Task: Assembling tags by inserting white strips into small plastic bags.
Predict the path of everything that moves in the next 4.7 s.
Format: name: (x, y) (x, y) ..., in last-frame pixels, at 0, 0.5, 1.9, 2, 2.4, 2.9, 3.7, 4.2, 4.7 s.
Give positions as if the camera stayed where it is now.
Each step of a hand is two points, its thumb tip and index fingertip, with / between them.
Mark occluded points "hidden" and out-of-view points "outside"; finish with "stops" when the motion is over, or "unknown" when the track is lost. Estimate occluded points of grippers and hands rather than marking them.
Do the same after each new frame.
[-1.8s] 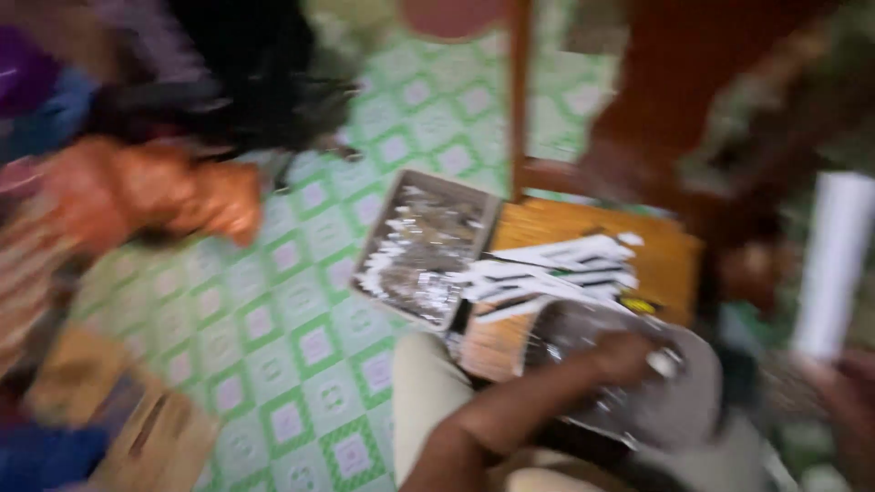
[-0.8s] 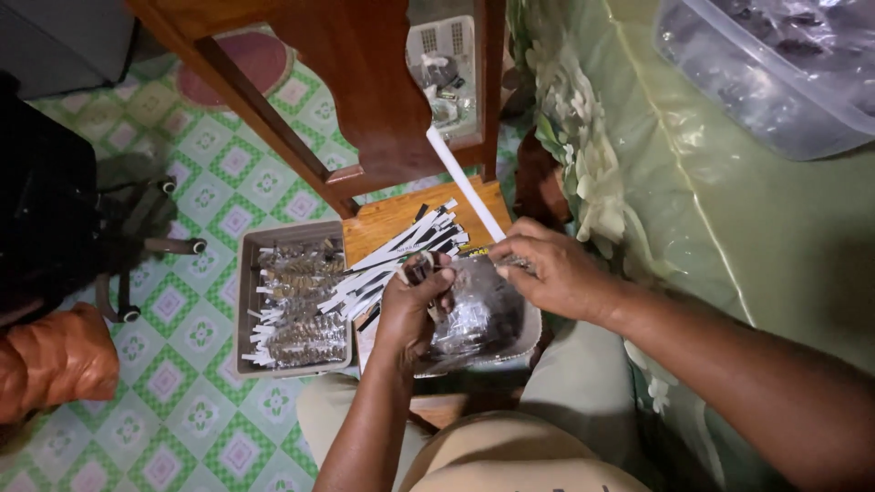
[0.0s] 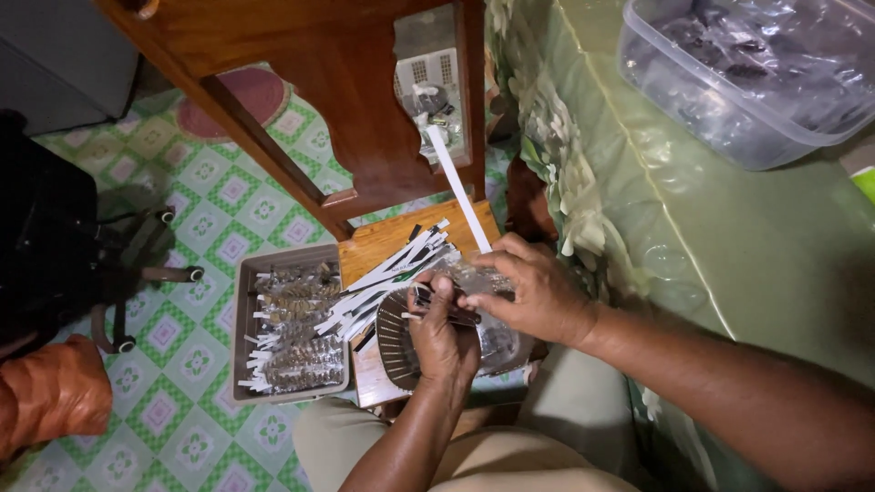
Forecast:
white paper strip with small plastic packets: (474, 223) (483, 227) (458, 247) (457, 249) (450, 251) (442, 251) (469, 253) (491, 229) (509, 210)
small white and metal stapler: (424, 297) (409, 292) (424, 280) (424, 281) (433, 282) (429, 285) (449, 293) (462, 279) (431, 282)
left hand: (446, 281)/(431, 275) (442, 282)/(422, 267) (460, 270)/(455, 269) (461, 269)/(454, 269) (465, 269)/(460, 275) (459, 267)/(455, 264) (471, 276)/(469, 275) (479, 267)/(481, 263) (449, 269)/(451, 275)
right hand: (470, 298)/(472, 266) (493, 269)/(489, 268) (497, 279)/(469, 241) (498, 281)/(466, 239) (498, 288)/(463, 238) (478, 282)/(471, 259) (499, 278)/(500, 256) unknown

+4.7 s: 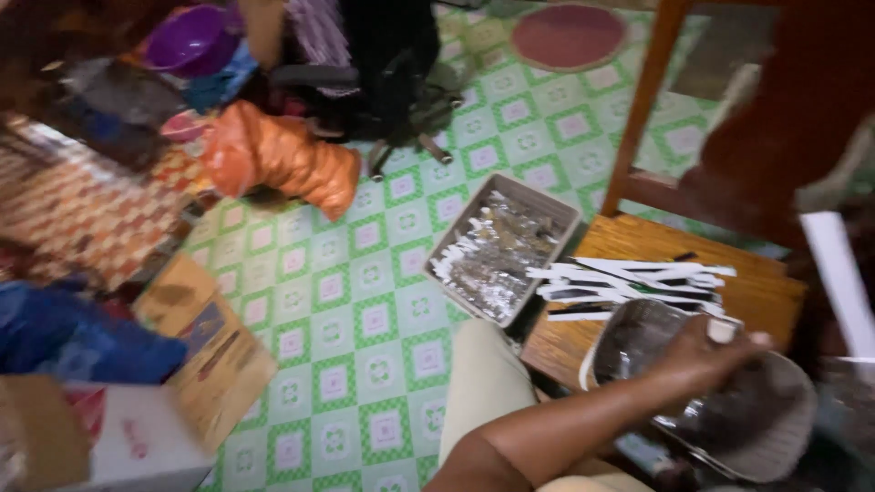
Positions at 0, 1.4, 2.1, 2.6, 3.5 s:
white paper strip with small plastic packets: (853, 321) (771, 351) (781, 354) (774, 335) (857, 318)
small white and metal stapler: (723, 329) (810, 358) (830, 367) (761, 338) (680, 304)
left hand: (768, 336)/(749, 339) (804, 387)/(800, 355) (828, 398)/(812, 374) (800, 386)/(784, 359) (686, 325)/(683, 304)
right hand: (837, 383)/(827, 370) (828, 390)/(825, 378) (824, 398)/(831, 367) (827, 393)/(833, 352) (864, 368)/(872, 346)

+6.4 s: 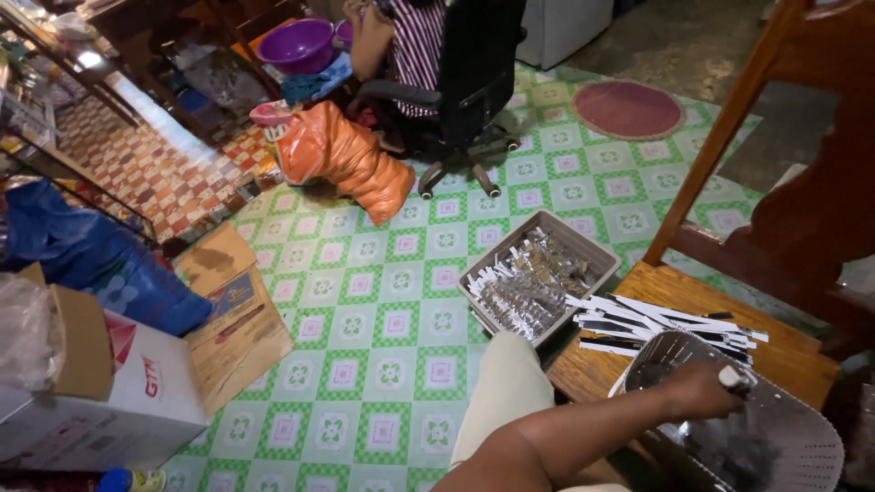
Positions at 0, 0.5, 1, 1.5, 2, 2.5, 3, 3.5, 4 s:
white paper strip with small plastic packets: hidden (829, 360) (834, 377) (810, 386) (813, 400) (812, 407) (836, 388) (826, 375) (828, 379)
small white and metal stapler: (736, 379) (740, 359) (749, 380) (746, 387) (769, 424) (775, 450) (708, 364) (780, 365) (790, 370)
left hand: (746, 404)/(736, 400) (776, 379)/(773, 382) (790, 406)/(783, 403) (787, 417)/(781, 411) (770, 446)/(787, 416) (760, 463)/(794, 435) (750, 394)/(750, 378) (831, 403)/(820, 384) (857, 413)/(838, 399)

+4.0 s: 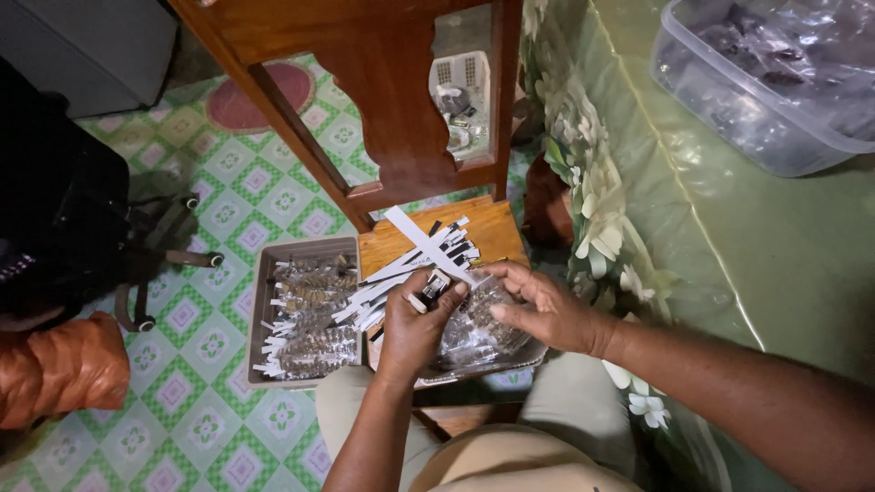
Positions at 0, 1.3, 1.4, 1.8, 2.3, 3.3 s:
white paper strip with small plastic packets: (454, 271) (465, 273) (463, 274) (454, 293) (449, 298) (482, 269)
small white and metal stapler: (428, 291) (432, 292) (437, 298) (444, 311) (445, 313) hidden
left hand: (476, 285)/(464, 283) (442, 307)/(434, 272) (450, 316)/(437, 271) (465, 327)/(445, 283) (467, 333)/(452, 289) (481, 304)/(475, 277)
right hand: (498, 312)/(477, 274) (489, 302)/(489, 298) (489, 303)/(489, 299) (490, 309)/(488, 307) (489, 311)/(486, 310) (507, 292)/(498, 263)

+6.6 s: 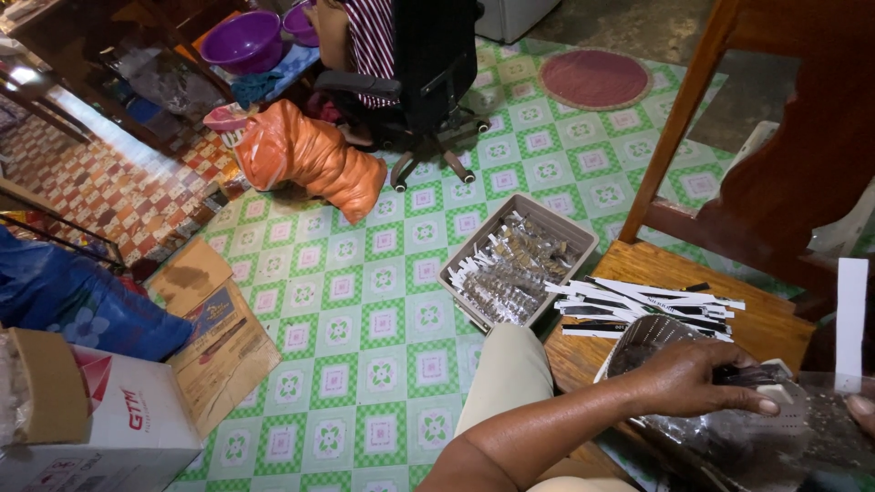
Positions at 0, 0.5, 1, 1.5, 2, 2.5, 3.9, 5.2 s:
white paper strip with small plastic packets: hidden hidden (839, 364) (834, 368) (863, 362) (854, 363) (863, 361) (834, 380)
small white and metal stapler: (756, 374) (758, 374) (742, 367) (685, 329) (672, 351) (686, 401) (679, 402) (766, 371)
left hand: (766, 405)/(757, 378) (768, 404)/(755, 380) (749, 385)/(748, 358) (687, 343)/(684, 330) (692, 381)/(681, 367) (692, 428)/(687, 401) (675, 418)/(677, 410) (805, 417)/(793, 398)

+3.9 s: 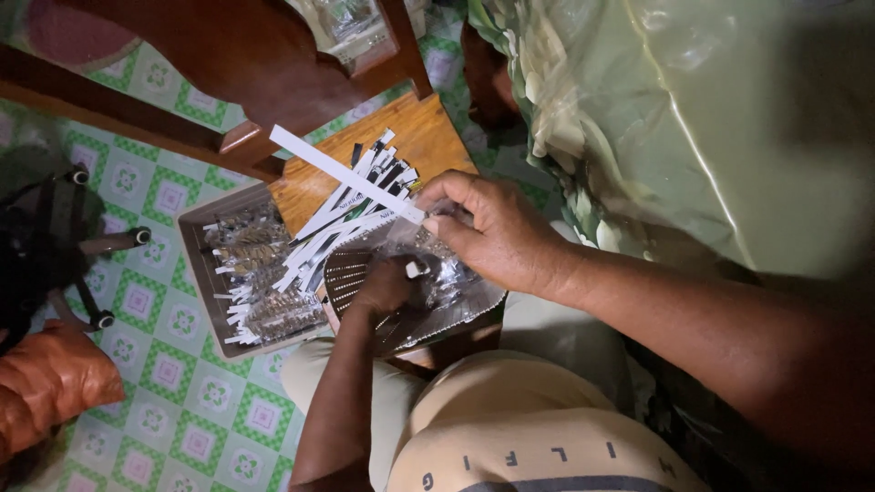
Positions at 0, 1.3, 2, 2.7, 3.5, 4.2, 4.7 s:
white paper strip with small plastic packets: (387, 200) (406, 214) (408, 187) (404, 179) (405, 179) (397, 184) (390, 193)
small white and metal stapler: (414, 268) (364, 272) (376, 262) (357, 269) (329, 279) (354, 260) (343, 263)
left hand: (421, 285)/(421, 270) (415, 274)/(400, 265) (400, 277)/(389, 260) (408, 256)/(386, 233) (376, 256)/(366, 243) (396, 238)/(396, 238) (387, 241)/(385, 245)
right hand: (433, 221)/(418, 205) (438, 277)/(434, 255) (438, 236)/(439, 226) (428, 235)/(431, 227) (423, 231)/(430, 221) (417, 236)/(423, 229) (417, 210)/(422, 235)

